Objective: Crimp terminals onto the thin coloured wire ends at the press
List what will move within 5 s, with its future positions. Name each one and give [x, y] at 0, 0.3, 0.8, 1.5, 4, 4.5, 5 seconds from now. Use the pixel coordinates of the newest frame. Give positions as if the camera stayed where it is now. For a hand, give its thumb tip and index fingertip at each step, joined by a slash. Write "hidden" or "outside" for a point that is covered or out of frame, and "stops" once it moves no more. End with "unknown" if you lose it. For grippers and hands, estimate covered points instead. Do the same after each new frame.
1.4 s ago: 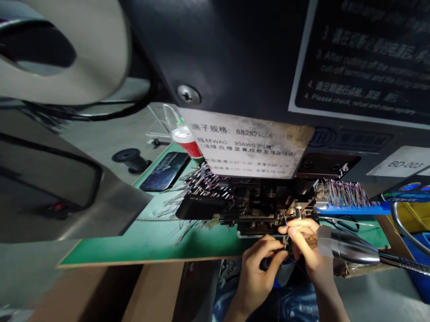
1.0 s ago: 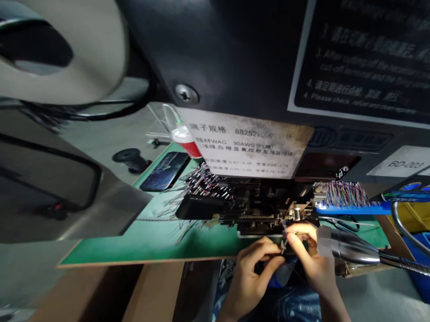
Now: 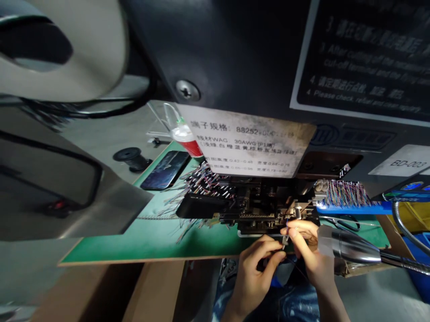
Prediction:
short black cable with coloured wire ends: [285, 241] [284, 250] [285, 241] [282, 278] hidden hidden hidden
short black cable with coloured wire ends: hidden hidden hidden hidden hidden [206, 237] [195, 244]
short black cable with coloured wire ends: hidden hidden hidden hidden hidden [217, 228] [209, 239]
left hand: [279, 250]/[286, 254] [280, 258]/[282, 265] [280, 251]/[285, 256] [280, 288]/[278, 288] [203, 225]/[213, 221] [205, 236]/[211, 234] [191, 246]/[202, 250]
right hand: [289, 230]/[284, 226] [289, 237]/[286, 241] [288, 228]/[284, 224] [317, 280]/[292, 263] unknown

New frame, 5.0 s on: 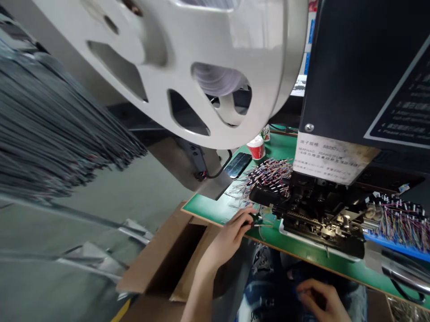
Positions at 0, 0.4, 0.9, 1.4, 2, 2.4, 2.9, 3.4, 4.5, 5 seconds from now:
short black cable with coloured wire ends: [250, 221] [287, 269] [325, 271] [324, 274] [324, 282] [321, 275] [322, 272] [319, 267] [317, 274] [325, 267]
left hand: [247, 221]/[253, 227] [276, 256]/[286, 268] [327, 279]/[318, 282] [320, 264]/[316, 268] [324, 273]/[324, 278] [321, 264]/[314, 271] [323, 264]/[321, 266] [323, 260]/[314, 265] [316, 267]/[320, 279] [320, 261]/[319, 274]
right hand: [298, 291]/[292, 296] [293, 268]/[283, 267] [330, 275]/[320, 269] [325, 276]/[321, 276] [322, 285]/[314, 286] [320, 283]/[314, 275] [324, 273]/[311, 272] [319, 275]/[311, 263] [315, 278]/[307, 270] [324, 275]/[316, 265]

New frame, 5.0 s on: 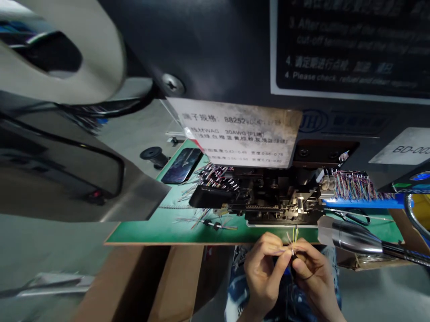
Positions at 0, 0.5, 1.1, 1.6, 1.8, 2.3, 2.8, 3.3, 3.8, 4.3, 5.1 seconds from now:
short black cable with coloured wire ends: [293, 253] [297, 251] [295, 255] [291, 241] [291, 240] [292, 236] [291, 234] [289, 247] [290, 233] [290, 233] [292, 238]
left hand: [287, 251]/[287, 263] [301, 270]/[299, 259] [302, 275]/[300, 267] [296, 255]/[293, 252] [295, 256]/[292, 255] [294, 247]/[297, 247] [294, 247]/[296, 244] [292, 261]/[291, 261] [292, 246]/[293, 245] [292, 246]/[294, 244] [293, 252]/[294, 251]
right hand: [293, 262]/[286, 252] [296, 256]/[293, 246] [297, 239]/[295, 239] [293, 231]/[289, 226] [292, 231]/[289, 224] [293, 225]/[288, 221] [294, 222]/[290, 217] [292, 233]/[295, 235] [293, 221]/[290, 220] [294, 220]/[289, 214] [297, 223]/[293, 217]

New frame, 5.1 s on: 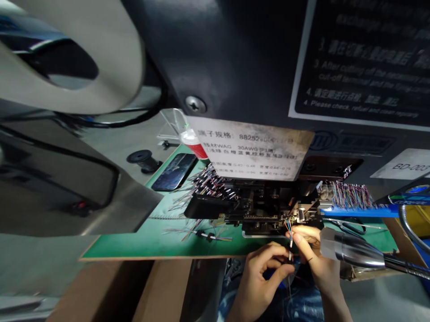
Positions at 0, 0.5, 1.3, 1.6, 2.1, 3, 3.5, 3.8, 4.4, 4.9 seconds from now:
short black cable with coloured wire ends: [291, 250] [291, 263] [291, 247] [290, 247] [288, 259] [289, 246] [286, 259] [290, 247] [289, 246] [287, 257]
left hand: [292, 265]/[293, 263] [295, 281]/[291, 282] [292, 263]/[290, 262] [292, 263]/[292, 261] [291, 279]/[288, 277] [289, 260]/[292, 260] [287, 277]/[287, 278] [288, 260]/[291, 261] [287, 258]/[290, 259] [286, 275]/[286, 277]
right hand: [296, 233]/[292, 227] [293, 246]/[287, 243] [292, 233]/[285, 232] [292, 233]/[285, 232] [292, 243]/[286, 248] [291, 234]/[285, 230] [290, 244]/[286, 245] [295, 233]/[291, 225] [290, 232]/[285, 228] [291, 245]/[288, 249]

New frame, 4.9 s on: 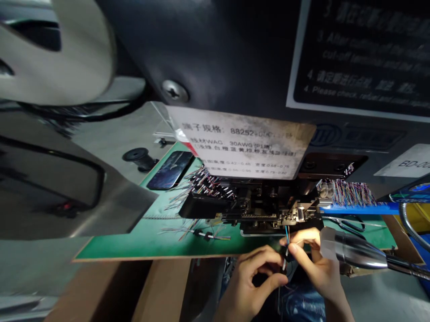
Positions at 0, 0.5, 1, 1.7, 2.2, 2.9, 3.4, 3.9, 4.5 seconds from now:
short black cable with coloured wire ends: [286, 257] [288, 245] [287, 245] [289, 246] [288, 244] [289, 247] [288, 245] [286, 256] [288, 243]
left hand: [285, 274]/[285, 276] [285, 257]/[289, 258] [284, 259]/[288, 259] [284, 257]/[291, 259] [284, 257]/[289, 257] [285, 257]/[289, 259] [284, 256]/[289, 256] [280, 269]/[283, 274] [281, 251]/[287, 254]
right hand: [290, 244]/[287, 248] [291, 231]/[285, 230] [291, 232]/[285, 230] [293, 232]/[285, 231] [290, 231]/[283, 230] [294, 235]/[290, 236] [291, 229]/[286, 229] [290, 243]/[289, 250] [291, 230]/[285, 229]

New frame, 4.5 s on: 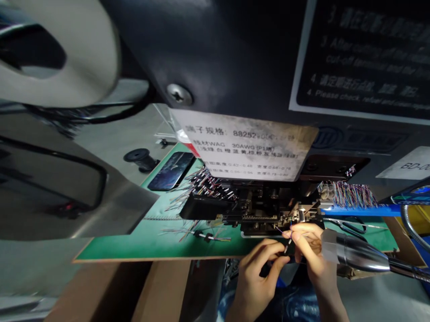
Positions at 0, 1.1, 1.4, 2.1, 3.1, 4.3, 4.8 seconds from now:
short black cable with coloured wire ends: [288, 245] [289, 247] [288, 246] [289, 258] [304, 299] hidden hidden
short black cable with coloured wire ends: [204, 235] [204, 235] [204, 235] [204, 235] [204, 235] [204, 235] [217, 240]
left hand: [281, 253]/[288, 255] [282, 257]/[289, 259] [281, 255]/[287, 257] [279, 263]/[287, 267] [302, 315]/[306, 312] [273, 278]/[274, 274] [213, 240]/[222, 234]
right hand: [292, 231]/[285, 230] [292, 235]/[287, 234] [290, 233]/[285, 231] [292, 251]/[289, 251] [317, 297]/[297, 296] unknown

